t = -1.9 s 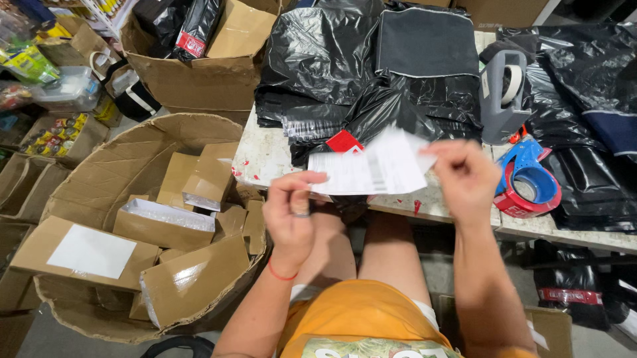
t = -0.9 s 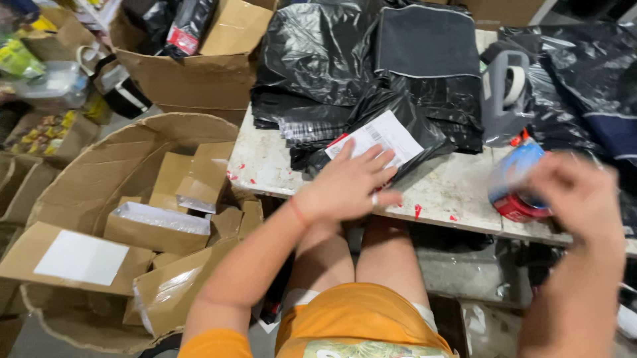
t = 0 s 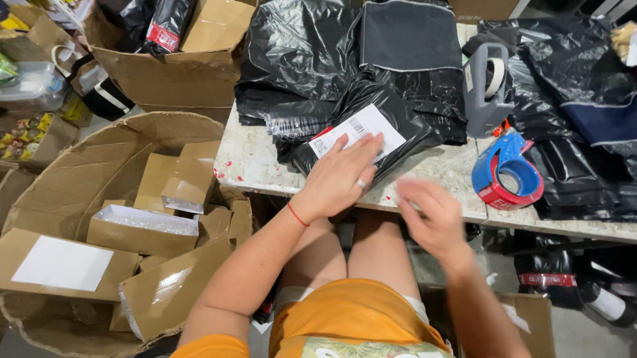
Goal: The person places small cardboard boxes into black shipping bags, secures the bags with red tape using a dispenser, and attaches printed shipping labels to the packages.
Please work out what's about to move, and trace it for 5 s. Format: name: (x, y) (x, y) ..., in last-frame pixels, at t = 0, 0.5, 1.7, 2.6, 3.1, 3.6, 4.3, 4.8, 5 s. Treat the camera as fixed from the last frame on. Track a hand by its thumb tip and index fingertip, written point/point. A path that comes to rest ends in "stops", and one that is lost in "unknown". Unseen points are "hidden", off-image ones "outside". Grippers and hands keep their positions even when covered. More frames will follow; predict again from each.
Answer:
black wrapped parcel with red tape: (366, 134) (360, 148) hidden hidden hidden hidden hidden hidden hidden
small cardboard box with bubble wrap: (144, 231) (144, 231) (145, 229) (136, 233) (130, 236) (151, 180) (349, 150) (328, 164) (324, 160)
white printed shipping label: hidden hidden hidden hidden hidden (150, 188) (337, 173) (324, 180) (322, 181)
left hand: (371, 172)/(377, 137) (316, 157)/(278, 136) (135, 201)/(84, 205) (144, 223)/(115, 249) (114, 239)/(119, 236) (145, 212)/(155, 195) (328, 180)/(302, 162) (308, 169)/(311, 162) (314, 166)/(314, 166)
right hand: (402, 205)/(402, 191) (407, 135)/(406, 125) (409, 148)/(415, 137) (372, 165)/(378, 159) (375, 165)/(381, 158) (355, 175)/(354, 168) (349, 210)/(384, 164) (338, 224)/(366, 166) (337, 223)/(360, 169)

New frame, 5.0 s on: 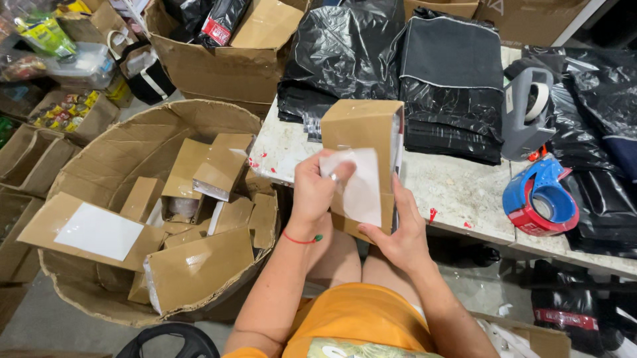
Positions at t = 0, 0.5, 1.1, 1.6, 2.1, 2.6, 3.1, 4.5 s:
small cardboard box with bubble wrap: (362, 164) (444, 175) (445, 199) (446, 207) (474, 223) (465, 223) (467, 223) (471, 227)
white printed shipping label: (355, 185) (268, 199) (274, 205) (280, 195) (264, 203) stops
left hand: (351, 169)/(350, 169) (232, 162)/(237, 157) (277, 177)/(242, 138) (284, 148)/(262, 118) (430, 136)/(430, 132) (429, 137)/(418, 128) (431, 131)/(419, 129) (425, 128)/(421, 129)
right hand: (363, 228)/(394, 177) (464, 208)/(464, 182) (473, 221)/(467, 203) (474, 246)/(479, 223) (526, 274)/(524, 245) (521, 271)/(516, 245) (521, 273)/(517, 246) (524, 279)/(519, 250)

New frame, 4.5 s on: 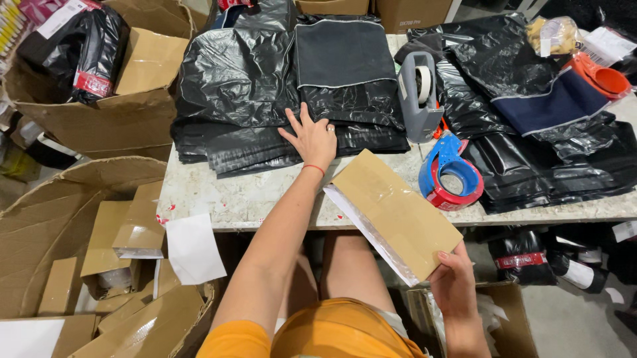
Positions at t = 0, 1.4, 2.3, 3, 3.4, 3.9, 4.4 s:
small cardboard box with bubble wrap: (392, 216) (400, 220) (326, 217) (352, 215) (339, 229) (357, 225) (363, 219)
black plastic shipping bag: (353, 119) (347, 159) (220, 190) (269, 172) (280, 154) (300, 153) (307, 160)
left hand: (331, 128)/(329, 130) (353, 220)/(383, 191) (303, 202)/(262, 151) (366, 224)/(375, 200) (296, 217)/(276, 207) (296, 233)/(296, 227) (302, 243)/(299, 236)
right hand: (445, 253)/(438, 224) (435, 249)/(428, 222) (347, 255)/(381, 206) (355, 250)/(374, 217) (367, 240)/(364, 214) (384, 231)/(374, 218) (358, 221)/(369, 205)

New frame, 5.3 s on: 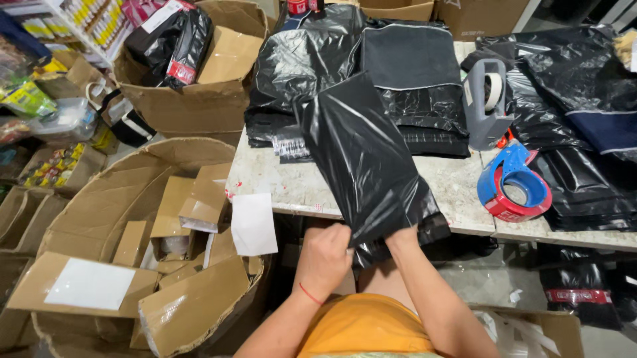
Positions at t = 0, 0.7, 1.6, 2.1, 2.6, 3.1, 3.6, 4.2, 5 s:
black plastic shipping bag: (366, 164) (370, 178) (367, 186) (377, 185) (376, 173) (366, 187) (344, 174) (350, 171) (341, 159)
left hand: (352, 250)/(348, 244) (353, 245)/(345, 237) (342, 263)/(346, 251) (360, 244)/(392, 219) (366, 221)/(384, 205) (347, 232)/(364, 213) (317, 217)/(329, 201) (326, 185)/(326, 190) (337, 166)/(300, 117)
right hand: (406, 186)/(394, 172) (429, 216)/(433, 215) (370, 274)/(361, 265) (390, 247)/(387, 246) outside (411, 232)/(430, 200) (400, 216)/(394, 205) (392, 174)/(381, 183) (364, 208)/(367, 202)

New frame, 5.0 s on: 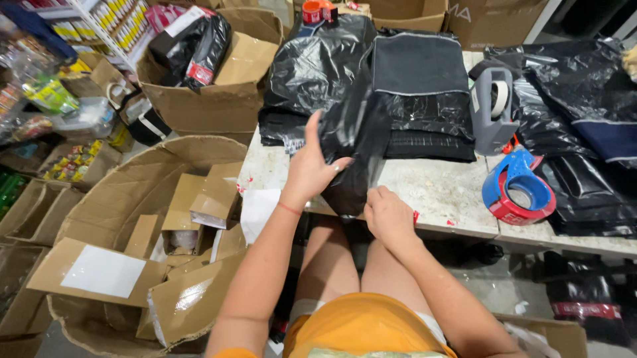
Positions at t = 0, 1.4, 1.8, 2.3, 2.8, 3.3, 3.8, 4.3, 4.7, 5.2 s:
black plastic shipping bag: (353, 149) (381, 199) (367, 200) (362, 202) (379, 191) (379, 191) (379, 191) (379, 191) (376, 158) (384, 163)
blue dispenser with red tape: (518, 190) (431, 140) (391, 135) (398, 142) (438, 127) (449, 139) (434, 235) (390, 196) (378, 179) (409, 218)
left hand: (347, 161)/(314, 112) (387, 192)/(383, 177) (383, 192)/(378, 182) (382, 185)/(370, 174) (376, 117)/(394, 119) (390, 106)/(385, 109) (378, 131)/(373, 131) (317, 146)/(318, 137) (362, 202)/(345, 149) (359, 194)/(343, 153)
right hand: (371, 205)/(375, 200) (461, 127)/(468, 93) (394, 121)/(408, 97) (411, 130)/(423, 105) (502, 124)/(504, 98) (501, 152)/(513, 113) (438, 269)/(473, 245) (397, 211)/(414, 188) (376, 182)/(388, 160) (411, 242)/(426, 214)

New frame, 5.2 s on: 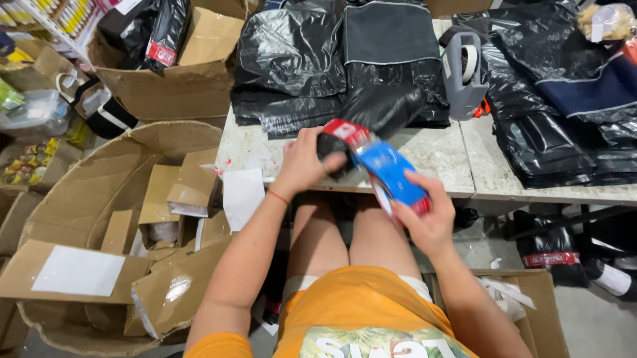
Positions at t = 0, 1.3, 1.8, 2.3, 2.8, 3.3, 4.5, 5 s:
white printed shipping label: (243, 199) (243, 199) (258, 190) (348, 166) (366, 167) (373, 174) (366, 162) (370, 140)
black plastic shipping bag: (366, 124) (375, 141) (380, 124) stops
blue dispenser with red tape: (393, 179) (489, 148) (485, 155) stops
left hand: (342, 164)/(323, 125) (365, 212)/(376, 199) (254, 191)/(222, 168) (337, 181)/(311, 146) (353, 183)/(344, 160) (369, 201)/(370, 190) (344, 168)/(344, 168) (336, 153)/(337, 152)
right hand: (396, 204)/(408, 176) (449, 170)/(466, 133) (402, 164)/(407, 151) (356, 191)/(346, 180) (372, 198)/(381, 191) (378, 198)/(379, 186) (377, 195)/(365, 175) (412, 111)/(413, 110)

